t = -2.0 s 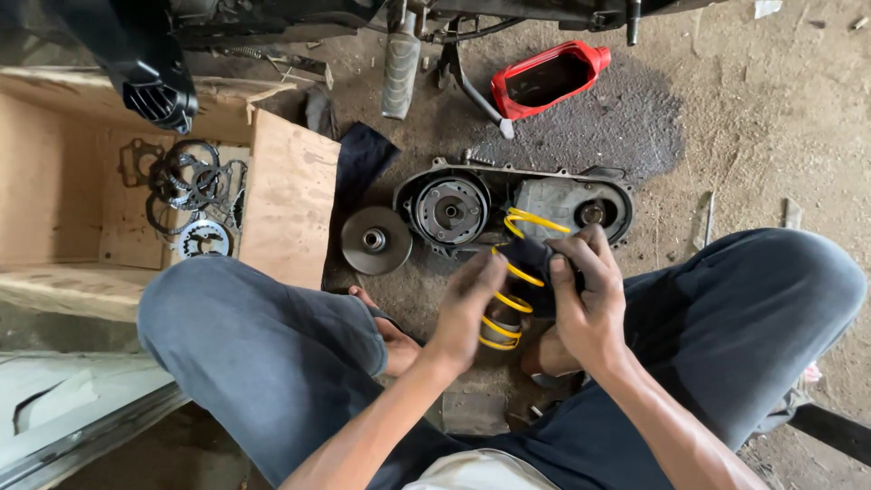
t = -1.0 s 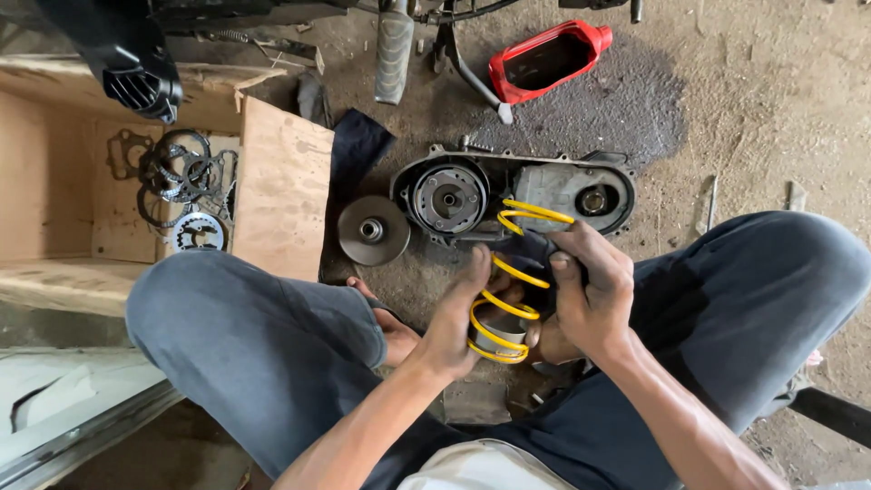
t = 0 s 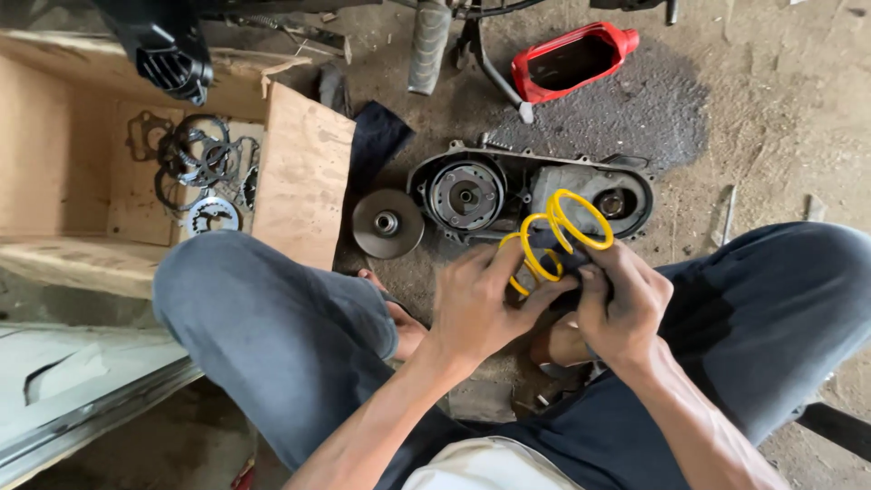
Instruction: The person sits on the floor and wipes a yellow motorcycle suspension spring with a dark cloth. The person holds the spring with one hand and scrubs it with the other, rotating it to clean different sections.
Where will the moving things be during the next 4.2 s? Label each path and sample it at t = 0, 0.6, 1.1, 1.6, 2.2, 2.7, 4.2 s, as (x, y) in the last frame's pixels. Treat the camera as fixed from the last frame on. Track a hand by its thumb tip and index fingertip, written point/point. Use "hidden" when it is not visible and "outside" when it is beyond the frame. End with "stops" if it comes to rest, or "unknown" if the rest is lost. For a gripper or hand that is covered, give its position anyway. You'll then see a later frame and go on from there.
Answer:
yellow coil spring: (551, 245) (539, 275) (568, 269) (553, 285) (543, 252) (544, 258) (558, 246)
dark wiping cloth: (569, 276) (568, 267) (592, 259) (569, 273) (564, 261) (568, 267) (574, 287)
left hand: (566, 281)/(526, 260) (494, 244)/(540, 273) (534, 306)/(581, 265) (544, 322)/(571, 263) (538, 265)/(532, 222) (543, 294)/(531, 224) (569, 284)/(540, 230)
right hand: (588, 258)/(574, 254) (590, 262)/(576, 245) (619, 253)/(606, 245) (599, 264)/(581, 247) (584, 258)/(570, 237) (582, 268)/(571, 244) (603, 267)/(587, 262)

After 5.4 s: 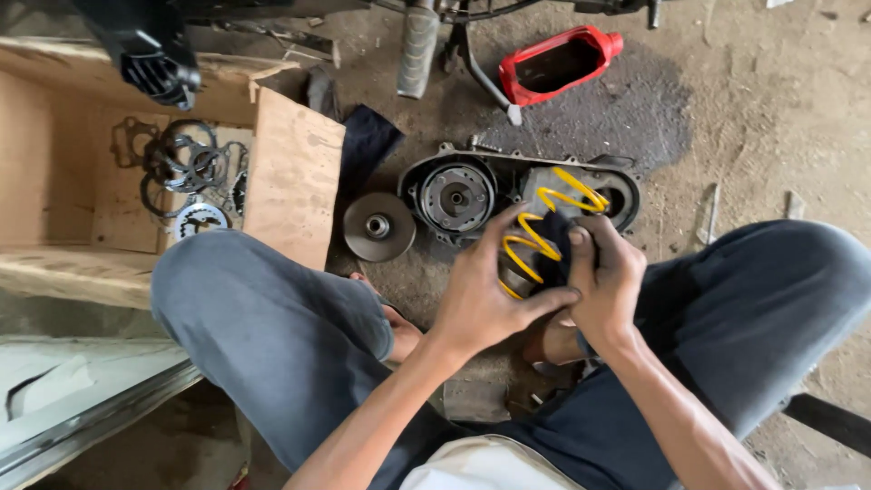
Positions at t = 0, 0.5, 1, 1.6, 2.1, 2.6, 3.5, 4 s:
yellow coil spring: (547, 231) (514, 231) (519, 232) (523, 237) (506, 232) (520, 241) stops
dark wiping cloth: (554, 256) (542, 296) (529, 296) (544, 302) (545, 304) (545, 297) (532, 232) (538, 253)
left hand: (573, 305)/(525, 207) (490, 233)/(501, 224) (505, 251)/(502, 209) (515, 271)/(510, 213) (486, 243)/(474, 228) (517, 273)/(498, 271) (504, 250)/(493, 246) (522, 276)/(506, 273)
right hand: (583, 231)/(568, 233) (555, 248)/(528, 238) (558, 245)/(539, 261) (568, 246)/(547, 244) (543, 250)/(529, 259) (553, 241)/(538, 256) (544, 230)/(545, 239) (552, 236)/(545, 253)

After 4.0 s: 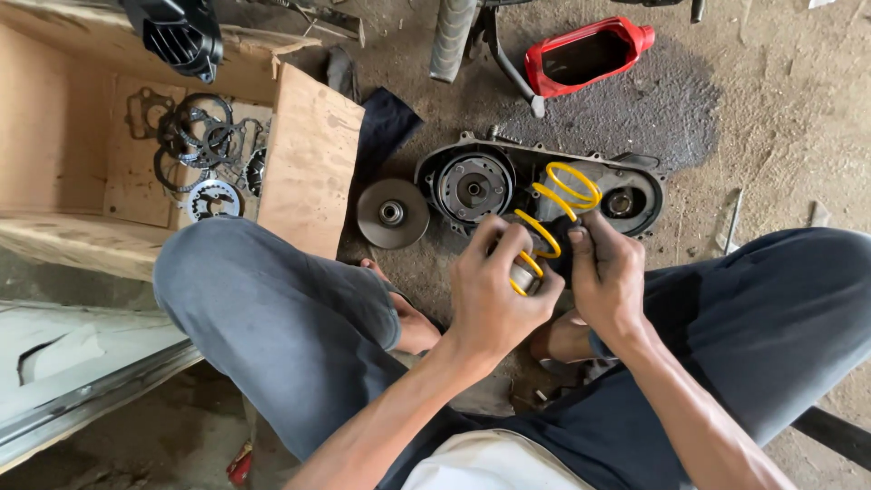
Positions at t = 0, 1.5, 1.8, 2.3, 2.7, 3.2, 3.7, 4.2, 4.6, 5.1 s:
yellow coil spring: (548, 229) (551, 221) (560, 230) (563, 221) (533, 240) (559, 225) (535, 242) (532, 214) (545, 239) (527, 233)
dark wiping cloth: (559, 246) (600, 262) (580, 271) (567, 265) (557, 282) (559, 273) (541, 291) (552, 310) (570, 295) (538, 294)
left hand: (543, 268)/(527, 264) (526, 240)/(530, 219) (521, 244)/(520, 209) (564, 268)/(541, 198) (479, 227)/(533, 239) (556, 243)/(546, 236) (497, 240)/(507, 235) (515, 242)/(489, 210) (526, 261)/(503, 236) (496, 236)/(499, 239)
right hand: (576, 230)/(566, 247) (657, 216)/(625, 215) (588, 238)/(581, 229) (584, 239)/(573, 229) (559, 262)/(542, 246) (574, 252)/(564, 240) (548, 275)/(527, 260) (597, 242)/(569, 236) (586, 263)/(576, 247) (542, 272)/(541, 290)

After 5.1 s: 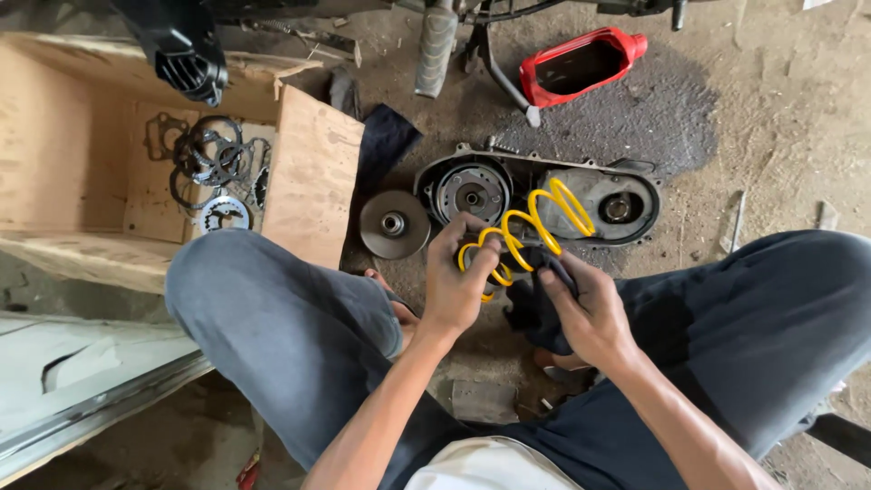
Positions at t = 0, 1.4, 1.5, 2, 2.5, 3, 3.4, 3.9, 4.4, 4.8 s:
yellow coil spring: (524, 240) (572, 236) (574, 241) (582, 259) (574, 258) (572, 262) (564, 259) (561, 251) (586, 254) (576, 253)
dark wiping cloth: (538, 299) (573, 296) (577, 299) (572, 289) (564, 303) (563, 306) (557, 321) (555, 301) (568, 314) (567, 320)
left hand: (493, 243)/(496, 246) (571, 271)/(534, 208) (568, 272)/(545, 211) (577, 294)/(554, 223) (567, 282)/(518, 241) (547, 262)/(517, 252) (546, 275)/(512, 257) (533, 246)/(512, 245) (574, 266)/(542, 252) (567, 269)/(540, 247)
right hand: (542, 277)/(541, 295) (595, 258)/(591, 235) (587, 259)/(581, 241) (569, 253)/(586, 239) (577, 265)/(576, 248) (556, 257)/(560, 251) (546, 260)/(548, 260) (551, 264)/(543, 261) (582, 253)/(575, 240) (567, 258)/(562, 253)

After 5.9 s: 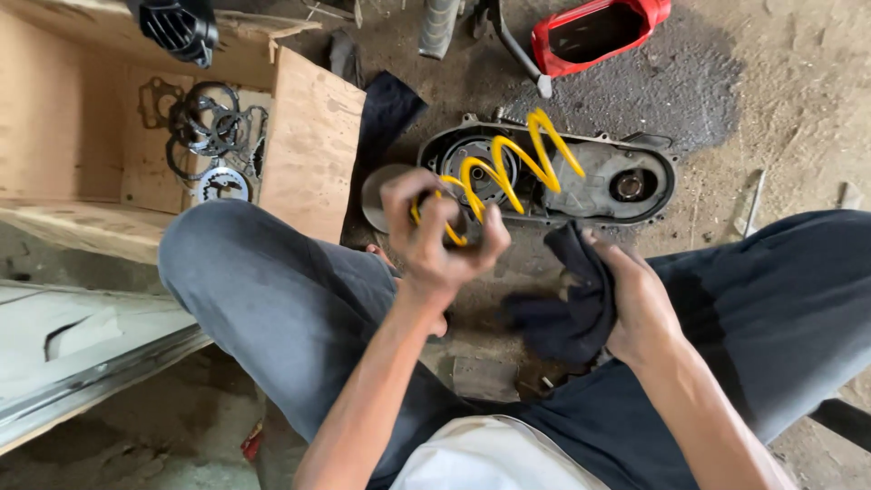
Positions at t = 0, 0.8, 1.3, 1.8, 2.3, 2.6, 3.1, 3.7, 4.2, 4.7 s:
yellow coil spring: (497, 180) (536, 213) (498, 198) (535, 222) (545, 209) (544, 218) (541, 217) (555, 223) (572, 268) (589, 246)
dark wiping cloth: (569, 306) (549, 264) (550, 274) (554, 291) (549, 284) (533, 283) (536, 301) (576, 288) (569, 310) (561, 303)
left hand: (492, 206)/(457, 222) (534, 234)/(498, 253) (453, 183)/(473, 228) (480, 207)/(521, 226) (533, 238)/(504, 217) (482, 209)/(511, 239) (484, 211)/(511, 237) (501, 232)/(518, 238) (522, 235)/(526, 252) (497, 225)/(528, 228)
right hand: (595, 240)/(588, 238) (559, 248)/(547, 235) (571, 233)/(564, 214) (560, 252)/(538, 233) (566, 256)/(549, 238) (538, 264)/(524, 250) (533, 267)/(513, 258) (597, 236)/(600, 227) (574, 267)/(572, 263) (570, 261)/(566, 253)

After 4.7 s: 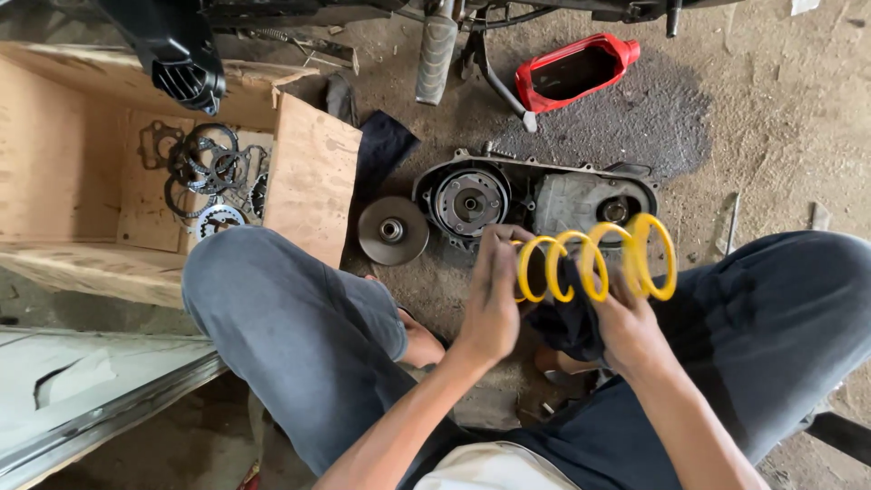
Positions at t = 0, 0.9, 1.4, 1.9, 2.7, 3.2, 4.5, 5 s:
yellow coil spring: (592, 263) (582, 285) (526, 212) (541, 240) (501, 215) (457, 211) (494, 203) (518, 222)
dark wiping cloth: (566, 318) (560, 302) (557, 333) (543, 304) (521, 275) (546, 319) (565, 249) (533, 285)
left hand: (505, 244)/(533, 246) (533, 240)/(521, 293) (443, 218)/(479, 228) (488, 226)/(507, 272) (460, 224)/(485, 237) (453, 210)/(481, 240) (464, 224)/(499, 230) (470, 236)/(488, 224)
right hand: (573, 277)/(569, 270) (555, 293)/(554, 268) (560, 298)/(549, 293) (542, 276)/(534, 277) (518, 280)/(495, 265) (584, 260)/(560, 231) (589, 226)/(588, 214) (512, 286)/(512, 249)

